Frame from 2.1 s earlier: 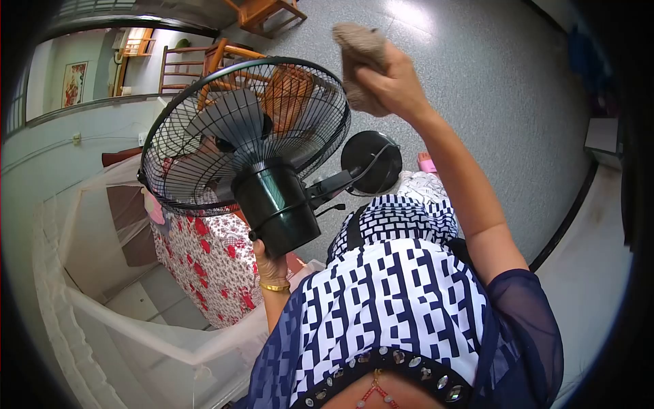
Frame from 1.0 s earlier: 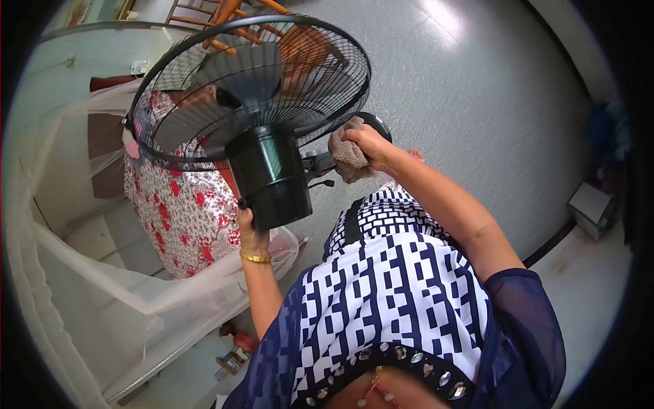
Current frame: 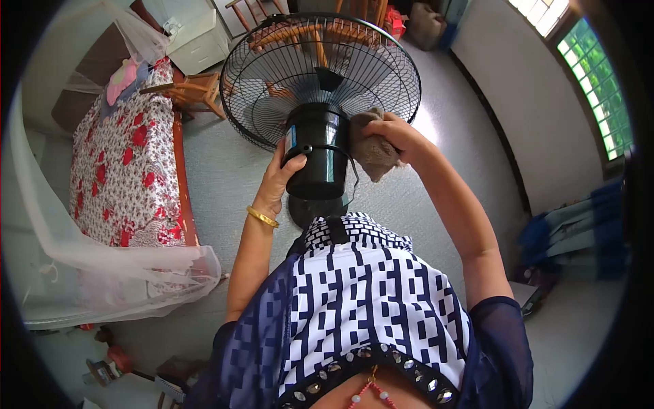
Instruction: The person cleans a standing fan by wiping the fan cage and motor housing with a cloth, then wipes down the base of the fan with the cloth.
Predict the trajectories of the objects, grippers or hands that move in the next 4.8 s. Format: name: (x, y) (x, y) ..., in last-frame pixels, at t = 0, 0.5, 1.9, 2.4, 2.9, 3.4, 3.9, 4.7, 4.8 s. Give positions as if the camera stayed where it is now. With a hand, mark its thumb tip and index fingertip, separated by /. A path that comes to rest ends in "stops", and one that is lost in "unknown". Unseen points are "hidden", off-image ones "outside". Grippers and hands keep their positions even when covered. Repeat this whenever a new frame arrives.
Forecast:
black standing fan: (318, 115) (309, 116) (362, 34) (360, 41) (366, 44) (362, 48) (360, 48) (357, 58) (358, 59)
gray-brown cleaning cloth: (372, 146) (380, 65) (360, 21) (354, 86) (330, 35) (326, 84) (268, 34) (278, 74) (269, 80)
left hand: (302, 157)/(293, 135) (301, 158)/(290, 138) (420, 49)/(383, 33) (400, 54)/(380, 55) (402, 56)/(380, 57) (401, 61)/(381, 61) (401, 58)/(380, 60) (403, 67)/(383, 68) (402, 66)/(382, 68)
right hand: (362, 131)/(358, 125) (389, 44)/(378, 27) (373, 33)/(359, 23) (367, 92)/(359, 88) (345, 43)/(335, 39) (338, 87)/(331, 86) (287, 47)/(281, 41) (293, 81)/(286, 78) (282, 87)/(276, 83)

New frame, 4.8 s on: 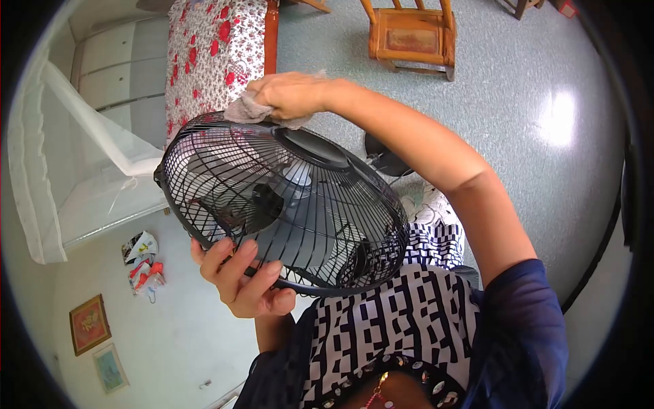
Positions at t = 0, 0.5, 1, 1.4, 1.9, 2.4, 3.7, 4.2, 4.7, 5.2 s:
black standing fan: (281, 204) (292, 207) (311, 208) (313, 210) (308, 210) (302, 211) (300, 211) (302, 213) (308, 214) (309, 219)
gray-brown cleaning cloth: (250, 108) (329, 132) (365, 157) (368, 165) (396, 171) (378, 174) (364, 162) (373, 163) (374, 167) (376, 175)
left hand: (286, 294)/(277, 264) (282, 295)/(268, 260) (289, 289)/(262, 249) (287, 289)/(262, 244) unknown
right hand: (271, 113)/(264, 107) (341, 141)/(329, 135) (381, 171)/(372, 164) (386, 184)/(385, 176) (405, 188)/(408, 182) (386, 189)/(380, 184) (370, 176)/(363, 170) (378, 184)/(374, 173) (377, 179)/(373, 172) (383, 185)/(377, 177)

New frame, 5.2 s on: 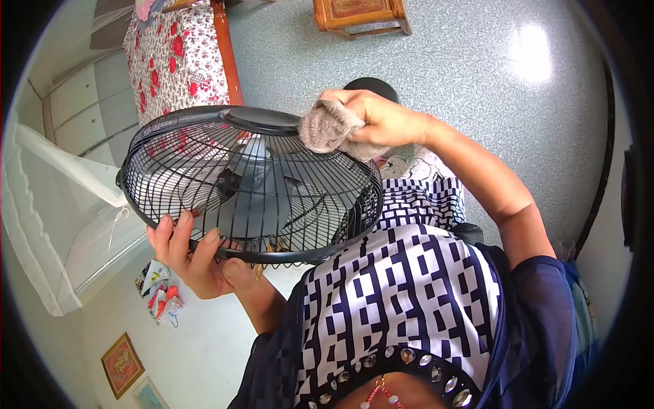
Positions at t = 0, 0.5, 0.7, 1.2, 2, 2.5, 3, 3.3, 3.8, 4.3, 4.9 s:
black standing fan: (250, 184) (257, 193) (263, 204) (283, 253) (281, 261) (332, 268) (349, 268) (358, 280) (362, 272) (358, 267) (328, 243)
gray-brown cleaning cloth: (331, 128) (321, 130) (340, 143) (408, 187) (319, 220) (399, 220) (421, 222) (433, 203) (402, 145) (393, 171) (375, 154)
left hand: (237, 268)/(210, 226) (231, 270)/(209, 225) (221, 246)/(209, 222) (263, 235)/(244, 216) (277, 234)/(257, 214) (301, 259)/(292, 246) (299, 280)/(289, 256) (305, 300)/(300, 287) (354, 268)/(350, 257) (353, 287)/(336, 268) (330, 298)/(312, 281)
right hand: (342, 137)/(333, 129) (337, 144)/(332, 139) (356, 159)/(352, 153) (407, 204)/(401, 191) (311, 263)/(334, 191) (390, 253)/(403, 205) (414, 253)/(412, 212) (431, 225)/(424, 195) (390, 129)/(382, 122) (380, 173)/(370, 163) (354, 146)/(345, 147)

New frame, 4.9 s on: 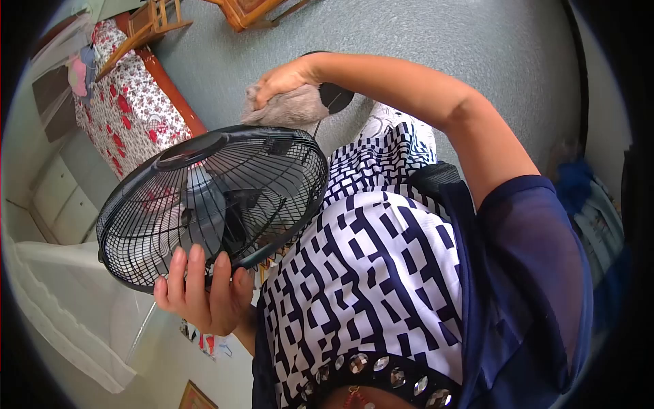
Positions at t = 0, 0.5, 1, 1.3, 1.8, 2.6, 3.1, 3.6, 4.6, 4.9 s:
black standing fan: (215, 208) (217, 215) (216, 211) (213, 212) (214, 214) (210, 201) (210, 176) (197, 165) (160, 161) (160, 161)
gray-brown cleaning cloth: (286, 106) (305, 119) (303, 105) (257, 122) (256, 119) (328, 114) (330, 121) (320, 121) (191, 303) (208, 282)
left hand: (236, 267)/(220, 254) (249, 283)/(236, 269) (238, 275)/(226, 263) (232, 268)/(223, 259) (233, 270)/(223, 262) (216, 249)/(206, 241) (202, 193)/(183, 187) (167, 159)/(153, 158) (191, 313)/(172, 285) (207, 293)/(193, 274)
right hand: (257, 108)/(256, 115) (278, 120)/(276, 131) (278, 102)/(274, 112) (231, 139)/(231, 143) (231, 138)/(224, 138) (310, 119)/(305, 120) (306, 122)/(301, 117) (285, 112)/(291, 98) (186, 338)/(172, 309) (97, 264)/(82, 273)

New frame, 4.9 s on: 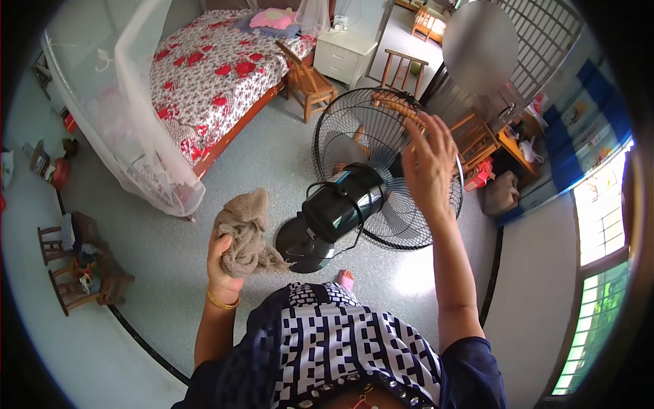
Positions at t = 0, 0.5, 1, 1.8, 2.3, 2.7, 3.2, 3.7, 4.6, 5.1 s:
black standing fan: (370, 186) (370, 181) (371, 177) (372, 179) (371, 177) (373, 178) (373, 181) (375, 182) (382, 193) (382, 193)
gray-brown cleaning cloth: (245, 235) (237, 233) (275, 161) (366, 96) (348, 101) (354, 75) (344, 76) (393, 95) (439, 204) (423, 271)
left hand: (226, 237)/(236, 210) (216, 239)/(222, 221) (263, 160)/(265, 145) (356, 106)/(377, 84) (340, 109)/(357, 89) (359, 62)/(363, 61) (348, 61)/(358, 62) (379, 99)/(406, 82) (424, 199)/(441, 182) (445, 222)/(465, 200)
right hand: (411, 147)/(411, 123) (325, 194)/(329, 178) (333, 196)/(335, 178) (329, 192)/(332, 180) (331, 192)/(335, 182) (331, 190)/(336, 181) (333, 190)/(337, 182) (332, 192)/(337, 184) (394, 230)/(448, 196) (427, 275)/(438, 263)

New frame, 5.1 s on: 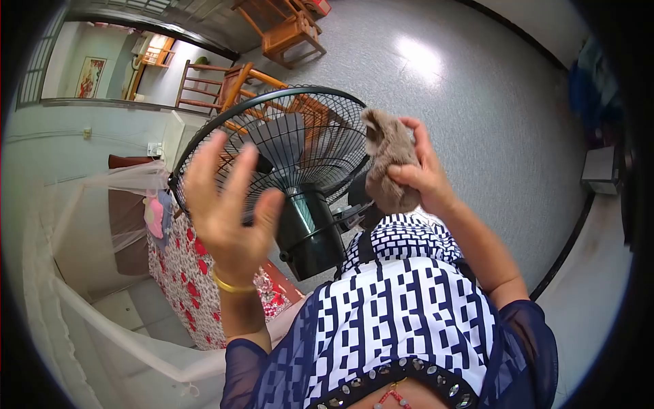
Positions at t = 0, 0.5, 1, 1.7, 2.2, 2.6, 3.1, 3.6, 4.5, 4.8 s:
gray-brown cleaning cloth: (389, 162) (358, 122) (355, 174) (343, 148) (378, 144) (371, 130) (353, 164) (355, 172) (349, 158) (350, 171)
left hand: (285, 185)/(250, 146) (248, 114)/(227, 103) (233, 105)/(219, 103) stops
right hand: (394, 167)/(386, 123) (363, 146)/(351, 102) (356, 195)/(342, 158) (346, 181)/(337, 138) (380, 168)/(372, 131) (369, 145)/(364, 112) (357, 193)/(344, 156) (351, 189)/(345, 156) (348, 189)/(342, 148) (365, 191)/(337, 167)

